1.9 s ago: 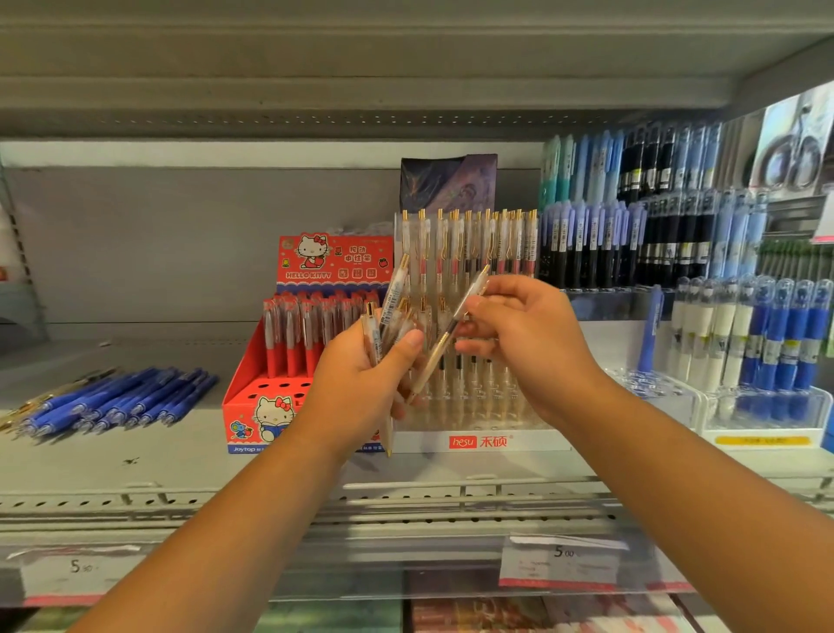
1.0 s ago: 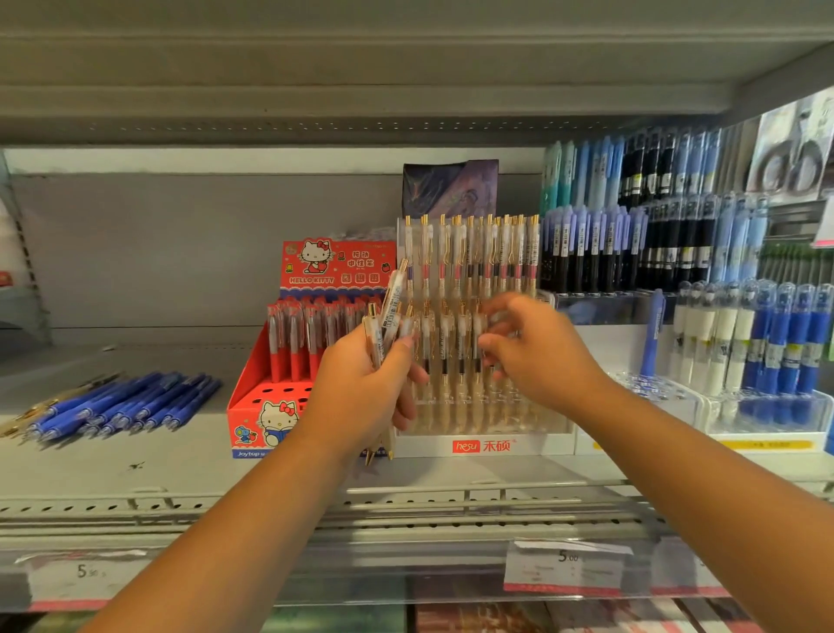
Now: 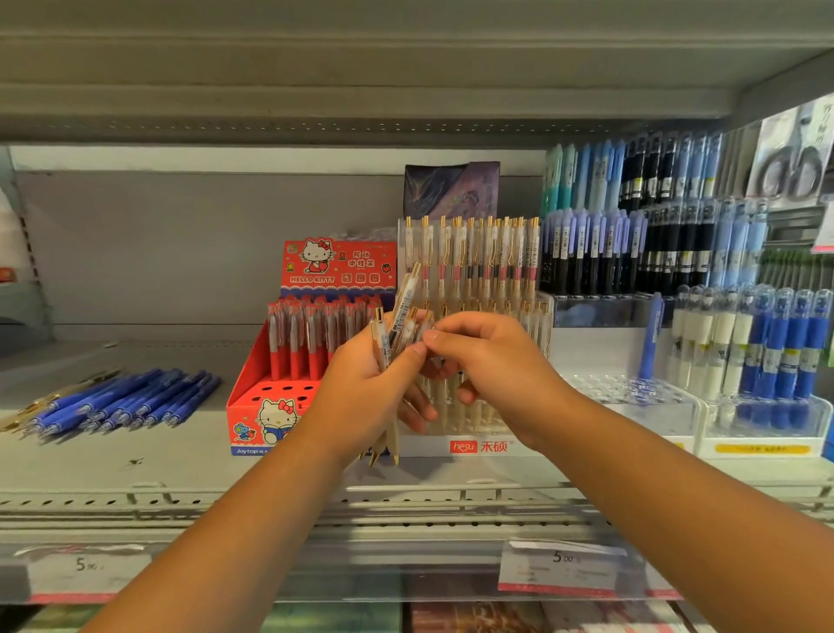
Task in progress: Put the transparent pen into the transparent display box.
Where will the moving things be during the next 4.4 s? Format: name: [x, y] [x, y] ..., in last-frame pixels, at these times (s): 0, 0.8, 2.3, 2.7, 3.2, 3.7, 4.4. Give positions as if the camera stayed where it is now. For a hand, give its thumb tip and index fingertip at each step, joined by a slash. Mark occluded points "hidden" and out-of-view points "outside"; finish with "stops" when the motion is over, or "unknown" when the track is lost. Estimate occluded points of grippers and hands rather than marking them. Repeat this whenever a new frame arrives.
small bunch of transparent pens: [394, 342] [401, 337] [407, 340] [403, 339] [415, 335] [406, 336] [417, 337]
transparent pen with gold tip: [417, 347] [525, 321] hidden hidden hidden hidden hidden
transparent pen with gold tip: hidden hidden [425, 354] [436, 351] [524, 323] [514, 359] hidden
left hand: [421, 341]/[432, 327] [420, 347]/[426, 337] [430, 340]/[436, 337] [421, 333]/[433, 341] [430, 329]/[441, 339] [406, 348]/[426, 354] [423, 339]/[441, 337]
right hand: [425, 330]/[416, 340] [550, 273]/[544, 265] [455, 334]/[448, 315] [461, 320]/[462, 320] [537, 275]/[546, 263] [501, 325]/[520, 315] [512, 308]/[517, 295]

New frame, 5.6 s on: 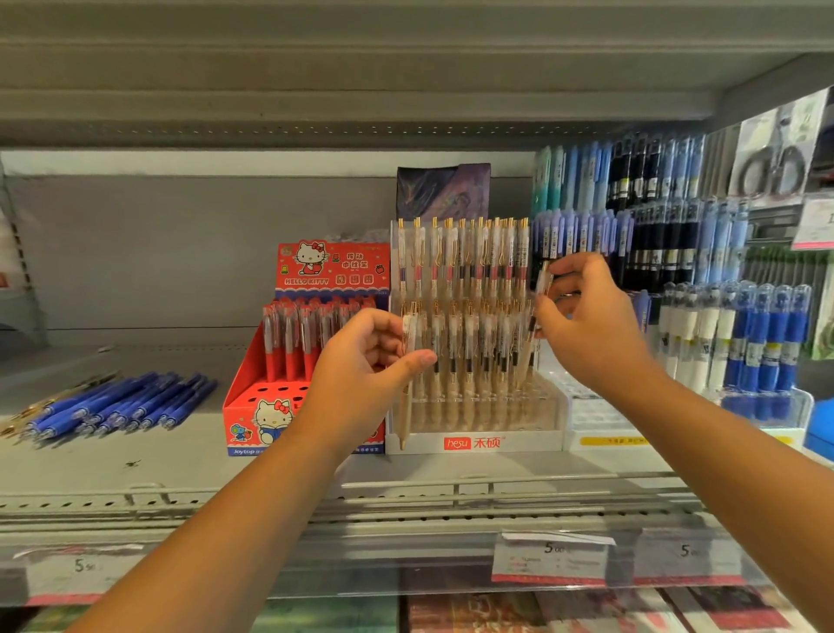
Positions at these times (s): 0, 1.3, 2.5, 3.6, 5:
transparent pen with gold tip: [408, 372] [434, 376] [535, 359] hidden hidden
pile of blue pens: [123, 402] [123, 402] [123, 402] [123, 402] [147, 417]
left hand: [431, 355]/[411, 335] [436, 360]/[439, 323] [441, 407]/[418, 297] [159, 453]/[168, 394] [63, 401]/[59, 407]
right hand: [536, 290]/[552, 268] [433, 326]/[443, 313] [533, 319]/[539, 309] [255, 434]/[259, 405] [68, 394]/[86, 403]

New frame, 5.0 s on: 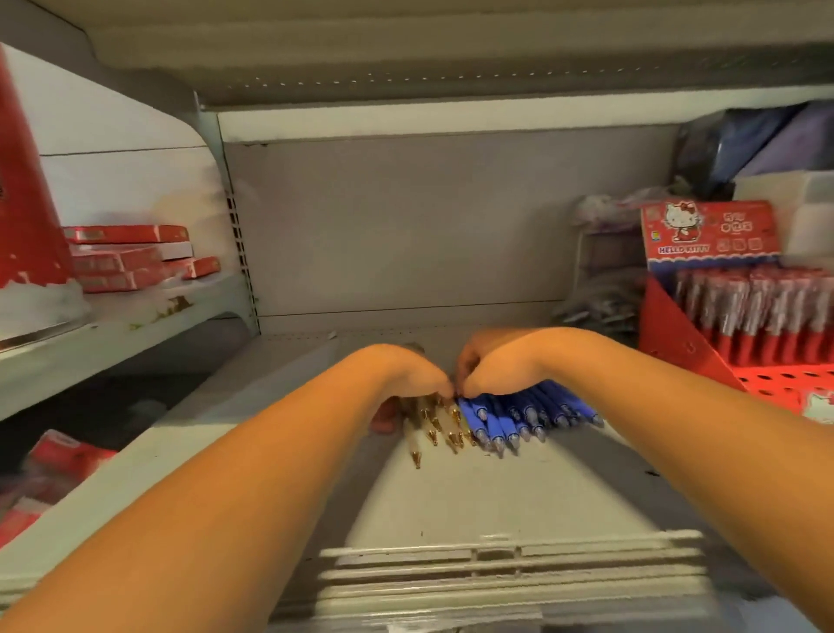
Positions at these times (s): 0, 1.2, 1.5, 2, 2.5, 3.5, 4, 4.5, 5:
large bunch of transparent pens: [430, 415] [392, 426] [366, 424] [384, 345] [780, 298] outside outside outside outside
transparent pen with gold tip: hidden hidden hidden [474, 304] outside outside outside outside outside
pile of blue pens: [519, 411] [505, 435] [487, 424] [487, 400] stops
left hand: [445, 398]/[435, 405] [408, 406]/[405, 419] [382, 418]/[381, 402] [399, 343]/[388, 289] outside outside outside outside outside
right hand: [460, 391]/[465, 399] [460, 415]/[473, 401] [448, 395]/[470, 397] [485, 323]/[483, 335] outside outside outside outside outside

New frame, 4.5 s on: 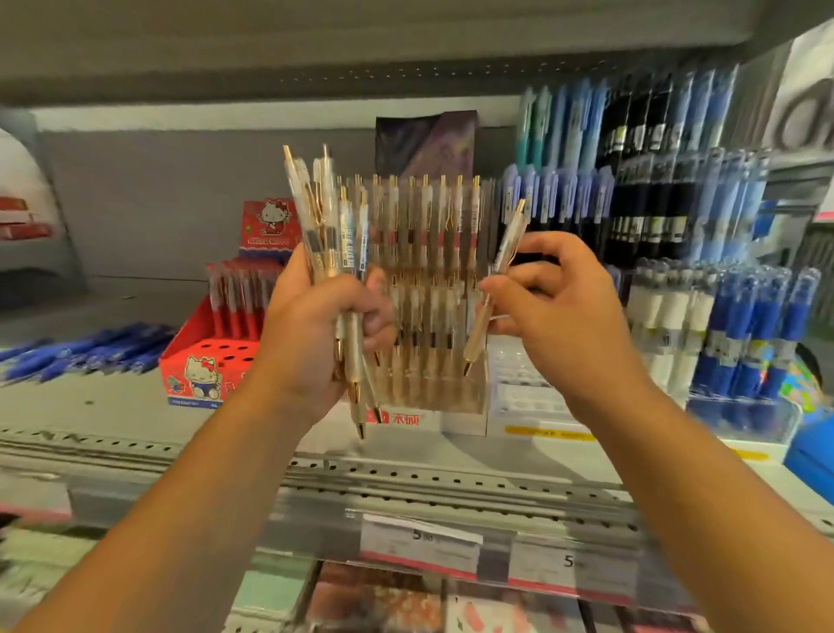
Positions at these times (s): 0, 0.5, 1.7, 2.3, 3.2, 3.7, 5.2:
large bunch of transparent pens: [336, 274] [243, 286] [266, 305] [263, 306] [268, 311] [266, 306] [255, 298]
transparent pen with gold tip: [494, 287] [363, 294] [328, 336] hidden hidden hidden hidden
transparent pen with gold tip: hidden hidden hidden [314, 319] [344, 299] [332, 339] hidden
left hand: [382, 311]/[378, 241] [284, 318]/[279, 276] [303, 319]/[286, 264] [299, 329]/[298, 267] [303, 324]/[303, 273] [305, 322]/[296, 273] [292, 324]/[292, 278]
right hand: [491, 275]/[509, 246] [357, 285]/[378, 205] [323, 324]/[334, 266] [321, 285]/[315, 280] [340, 254]/[364, 233] [316, 299]/[336, 282] [379, 256]/[394, 225]

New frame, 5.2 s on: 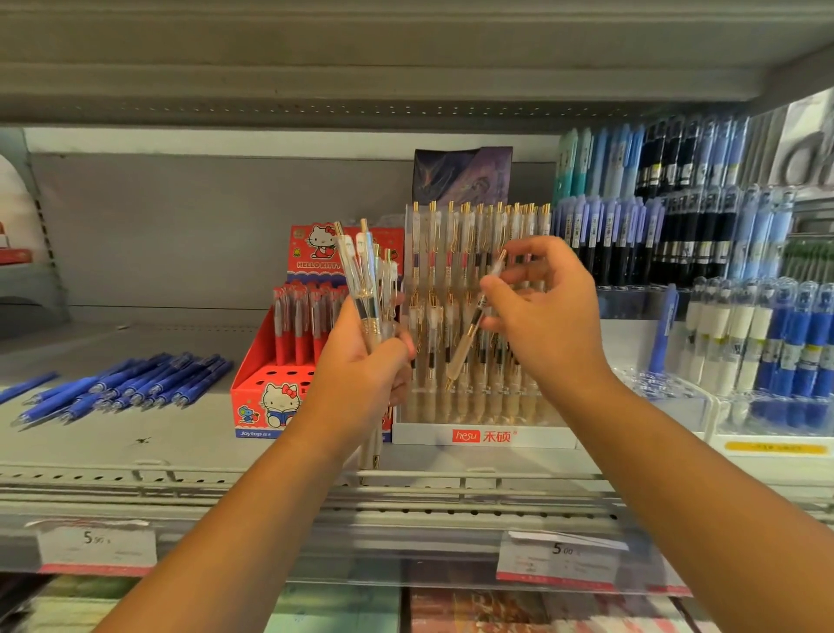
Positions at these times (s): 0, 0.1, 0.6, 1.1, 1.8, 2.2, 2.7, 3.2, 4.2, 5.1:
large bunch of transparent pens: [375, 317] [375, 317] [376, 317] [377, 319] [393, 327] [387, 324] [379, 323] [375, 323] [364, 314] [378, 321]
transparent pen with gold tip: [476, 318] [473, 318] [446, 354] [449, 363] hidden hidden hidden hidden hidden hidden
transparent pen with gold tip: hidden hidden hidden hidden [428, 333] [472, 315] [478, 338] [468, 361] hidden hidden
transparent pen with gold tip: hidden hidden hidden hidden hidden hidden hidden hidden [422, 349] [486, 354]
left hand: [409, 343]/[419, 297] [407, 343]/[418, 292] [411, 347]/[421, 292] [403, 345]/[413, 296] [419, 352]/[437, 303] [414, 333]/[424, 302] [412, 318]/[417, 302] [411, 318]/[413, 298] [400, 311]/[406, 298] [406, 318]/[418, 316]
right hand: [485, 276]/[501, 246] [480, 276]/[497, 246] [431, 326]/[441, 281] [436, 335]/[455, 290] [428, 306]/[444, 282] [497, 272]/[503, 246] [482, 296]/[485, 262] [461, 323]/[468, 299] [428, 334]/[433, 308] [479, 309]/[498, 290]

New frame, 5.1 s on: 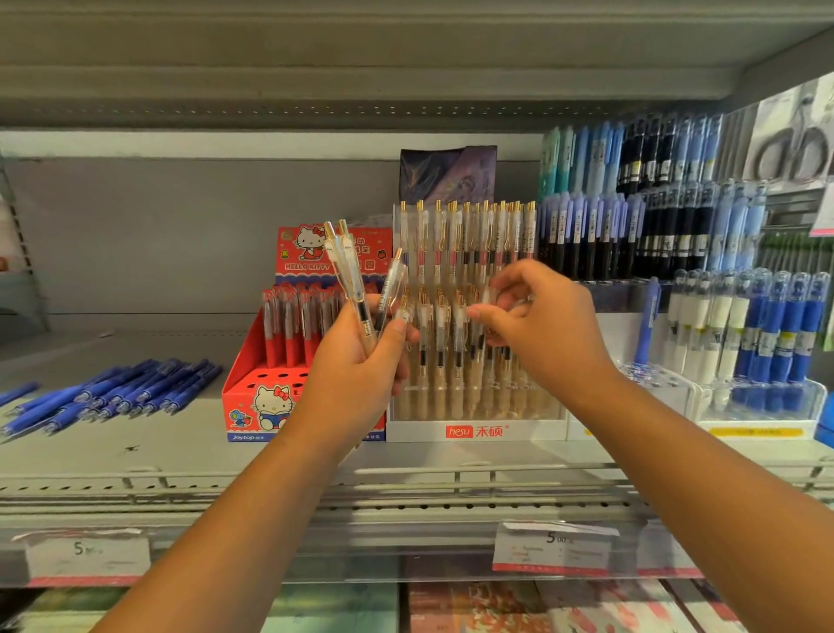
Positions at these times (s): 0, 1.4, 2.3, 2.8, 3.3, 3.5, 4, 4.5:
large bunch of transparent pens: [369, 320] [369, 322] [387, 325] [391, 330] [394, 328] [404, 339] [408, 333] [393, 319]
transparent pen with gold tip: hidden [431, 337] [514, 322] [496, 353] hidden hidden hidden hidden
transparent pen with gold tip: hidden hidden [412, 336] [426, 332] [437, 336] [438, 363] [519, 315] [517, 340]
left hand: [397, 316]/[409, 314] [405, 321]/[408, 323] [413, 330]/[418, 331] [420, 336]/[423, 336] [431, 341]/[439, 333] [443, 347]/[448, 346] [433, 343]/[433, 350] [414, 331]/[424, 342]
right hand: [469, 306]/[487, 287] [459, 299]/[452, 302] [514, 269]/[534, 263] [476, 330]/[504, 308] [449, 314]/[462, 295] [458, 317]/[464, 304] [538, 273]/[542, 241] [519, 300]/[516, 276]

